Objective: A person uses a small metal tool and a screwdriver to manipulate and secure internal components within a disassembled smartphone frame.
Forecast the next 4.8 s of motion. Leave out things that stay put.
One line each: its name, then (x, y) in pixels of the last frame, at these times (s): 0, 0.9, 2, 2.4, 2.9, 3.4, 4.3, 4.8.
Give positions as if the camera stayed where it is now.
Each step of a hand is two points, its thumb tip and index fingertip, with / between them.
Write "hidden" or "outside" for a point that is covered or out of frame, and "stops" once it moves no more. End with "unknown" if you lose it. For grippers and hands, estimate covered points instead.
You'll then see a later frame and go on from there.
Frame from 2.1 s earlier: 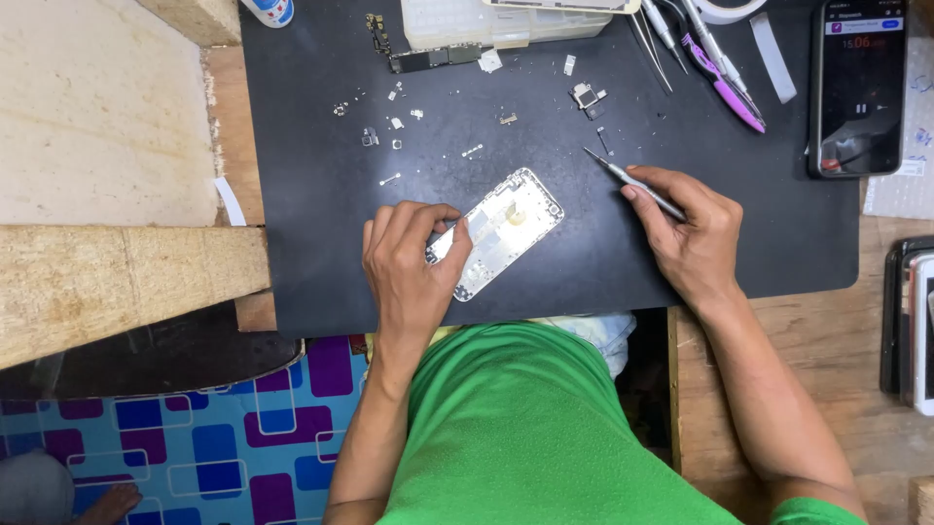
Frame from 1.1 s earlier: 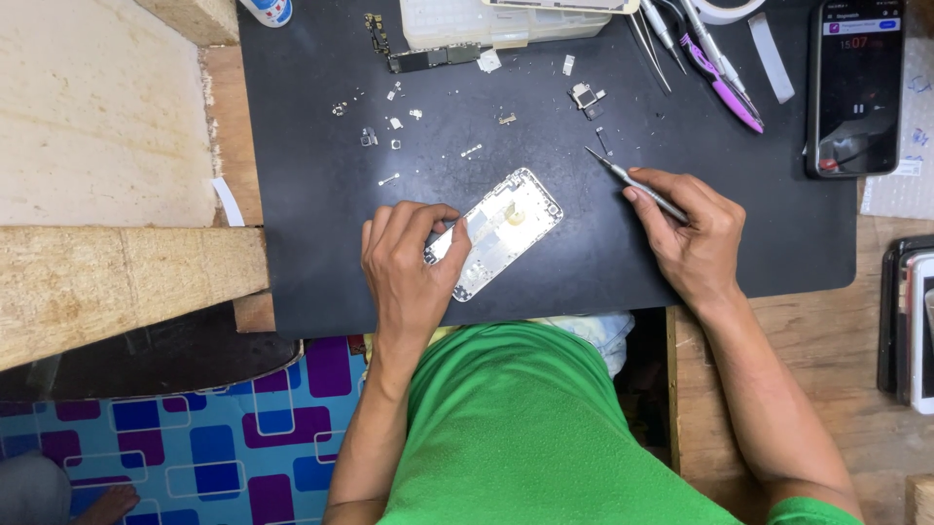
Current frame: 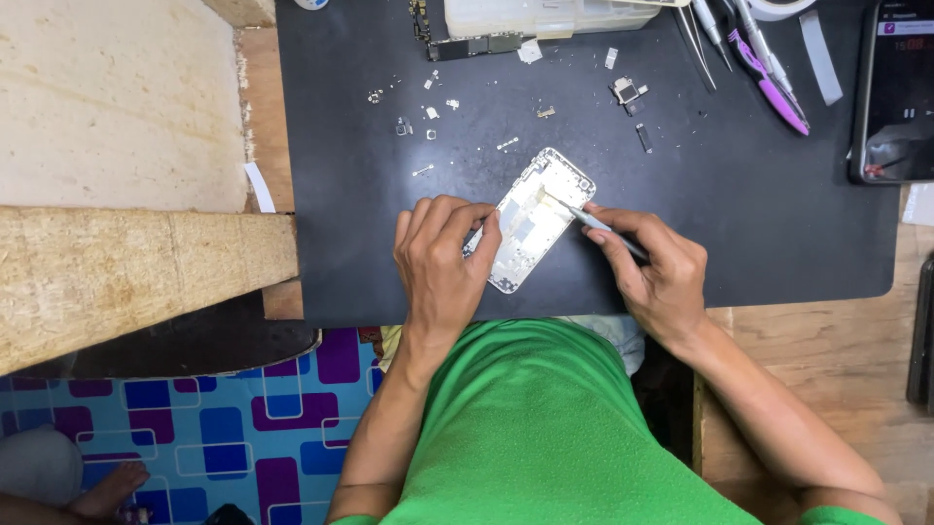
silver precision screwdriver: (595, 225) (559, 220) stops
right hand: (591, 228)/(597, 221) (567, 226)/(567, 215) (558, 227)/(561, 215) (561, 226)/(559, 213) (555, 223)/(552, 217) (546, 221)/(555, 215) stops

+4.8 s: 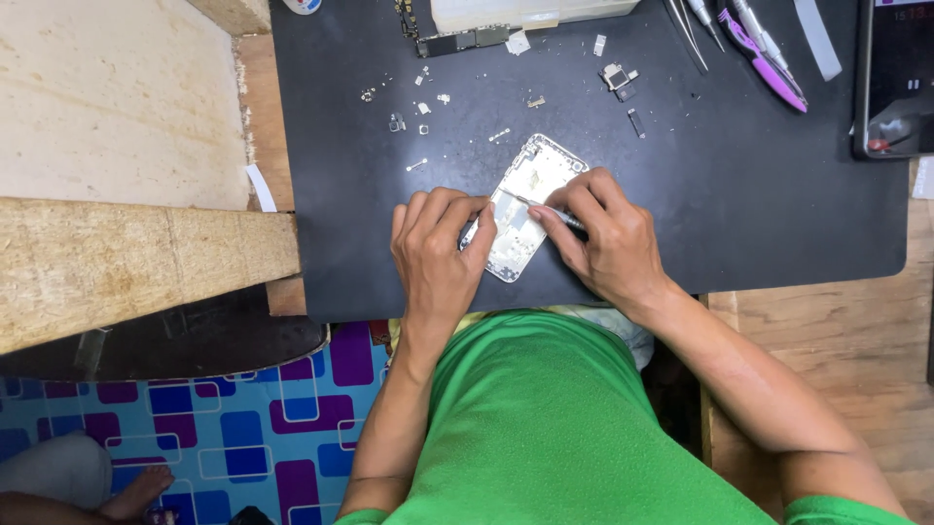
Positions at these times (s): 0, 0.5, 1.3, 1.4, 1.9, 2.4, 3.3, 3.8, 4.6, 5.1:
silver precision screwdriver: (549, 211) (513, 182) (631, 164) (637, 165) (634, 160) (637, 161) (585, 228) (543, 229) (539, 227) (536, 227)
right hand: (535, 207)/(549, 207) (508, 183)/(506, 176) (625, 156)/(629, 155) (631, 157)/(634, 155) (626, 152)/(631, 151) (625, 152)/(632, 152) (568, 229)/(571, 220) (536, 231)/(538, 222) stops

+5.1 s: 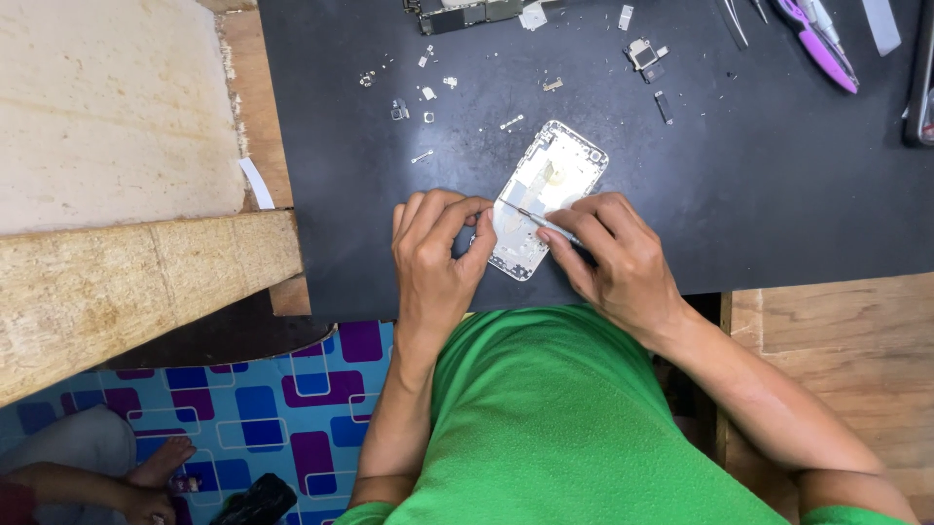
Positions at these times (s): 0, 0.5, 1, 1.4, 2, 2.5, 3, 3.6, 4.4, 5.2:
silver precision screwdriver: (550, 226) (548, 224) (551, 226) (552, 225) (552, 226) (602, 212) (604, 212) (580, 189) (425, 145) (505, 215)
silver smartphone frame: (540, 200) (540, 199) (541, 200) (541, 200) (539, 202) (539, 204) (541, 203) (531, 205) (525, 210) (525, 210)
left hand: (484, 211)/(491, 208) (484, 211)/(491, 208) (485, 212)/(490, 209) (485, 213)/(492, 208) (486, 214)/(491, 209) (495, 214)/(497, 201) (504, 199)/(506, 191) (477, 224)/(470, 218) (412, 213)/(407, 208) (463, 248)/(456, 230)
right hand: (544, 225)/(548, 218) (541, 224)/(547, 217) (536, 224)/(557, 211) (544, 214)/(559, 220) (537, 221)/(552, 223) (580, 199)/(599, 203) (584, 200)/(603, 204) (577, 187)/(581, 179) (433, 159)/(431, 146) (508, 222)/(503, 209)

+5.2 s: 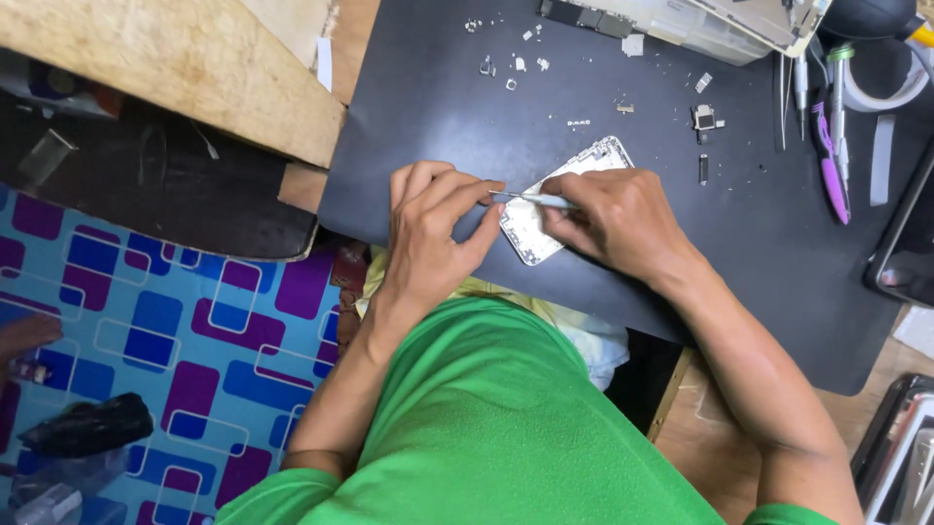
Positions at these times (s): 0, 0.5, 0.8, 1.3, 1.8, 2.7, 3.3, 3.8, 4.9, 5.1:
silver precision screwdriver: (543, 200) (538, 199) (535, 198) (535, 191) (583, 169) (546, 149) (558, 156) (687, 194) (690, 199) (688, 208)
left hand: (501, 208)/(505, 188) (504, 206)/(503, 189) (511, 214)/(500, 205) (517, 199)/(507, 202) (521, 196)/(508, 200) (516, 194)/(509, 197) (514, 195)/(510, 196) (521, 192)/(520, 193) stops
right hand: (543, 207)/(543, 194) (538, 207)/(537, 196) (538, 204)/(540, 196) (540, 197)/(545, 195) (572, 187)/(572, 160) (541, 153)/(533, 140) (554, 157)/(544, 145) (685, 190)/(685, 183) (686, 191)/(686, 186) (684, 205)/(688, 199)

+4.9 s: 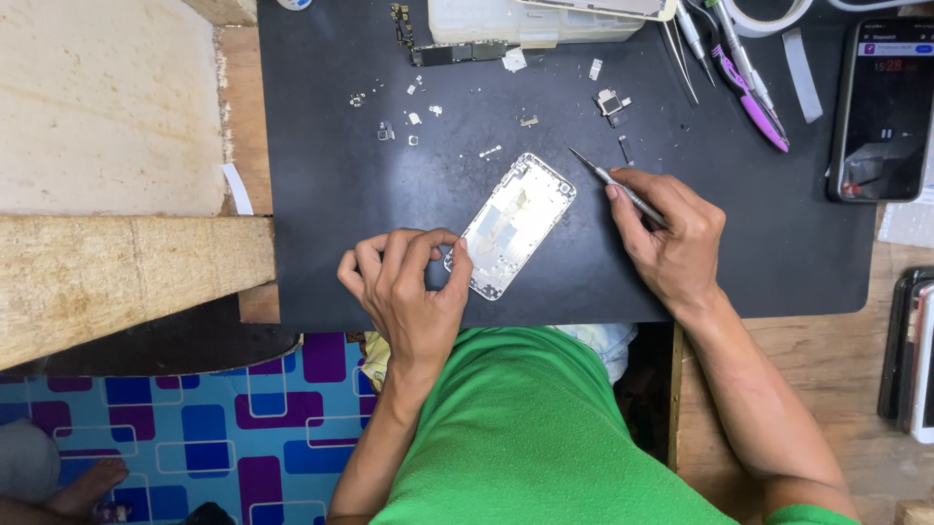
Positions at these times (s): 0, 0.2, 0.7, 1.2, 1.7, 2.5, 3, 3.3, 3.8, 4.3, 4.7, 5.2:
silver precision screwdriver: (619, 188) (619, 199) (525, 262) (519, 260) stops
right hand: (612, 182)/(610, 177) (615, 197)/(616, 190) (525, 266)/(527, 257) (517, 264)/(519, 251) (516, 264)/(518, 251) (511, 258)/(509, 245) (510, 259)/(510, 244) (506, 261)/(509, 251) (505, 263)/(517, 255) (499, 263)/(517, 250) (507, 254)/(515, 256) (498, 262)/(515, 254)

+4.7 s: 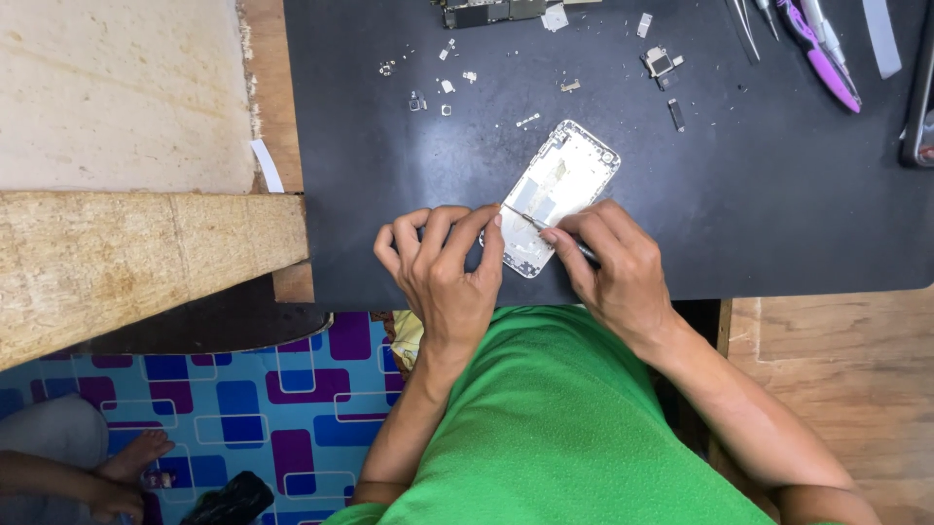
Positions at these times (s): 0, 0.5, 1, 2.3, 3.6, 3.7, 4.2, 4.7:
silver precision screwdriver: (553, 233) (552, 235) (556, 235) (490, 176) (671, 159) (671, 159) (673, 162) (558, 259)
left hand: (490, 218)/(498, 213) (491, 217)/(496, 214) (492, 224)/(495, 214) (481, 229)/(482, 225) (486, 224)/(494, 224) (486, 224)/(494, 224) (486, 225)/(494, 223) (486, 239)/(485, 225)
right hand: (545, 230)/(553, 232) (535, 238)/(554, 229) (542, 237)/(556, 230) (480, 180)/(479, 166) (667, 150)/(668, 148) (666, 150)/(667, 148) (667, 154)/(671, 149) (556, 262)/(556, 250)

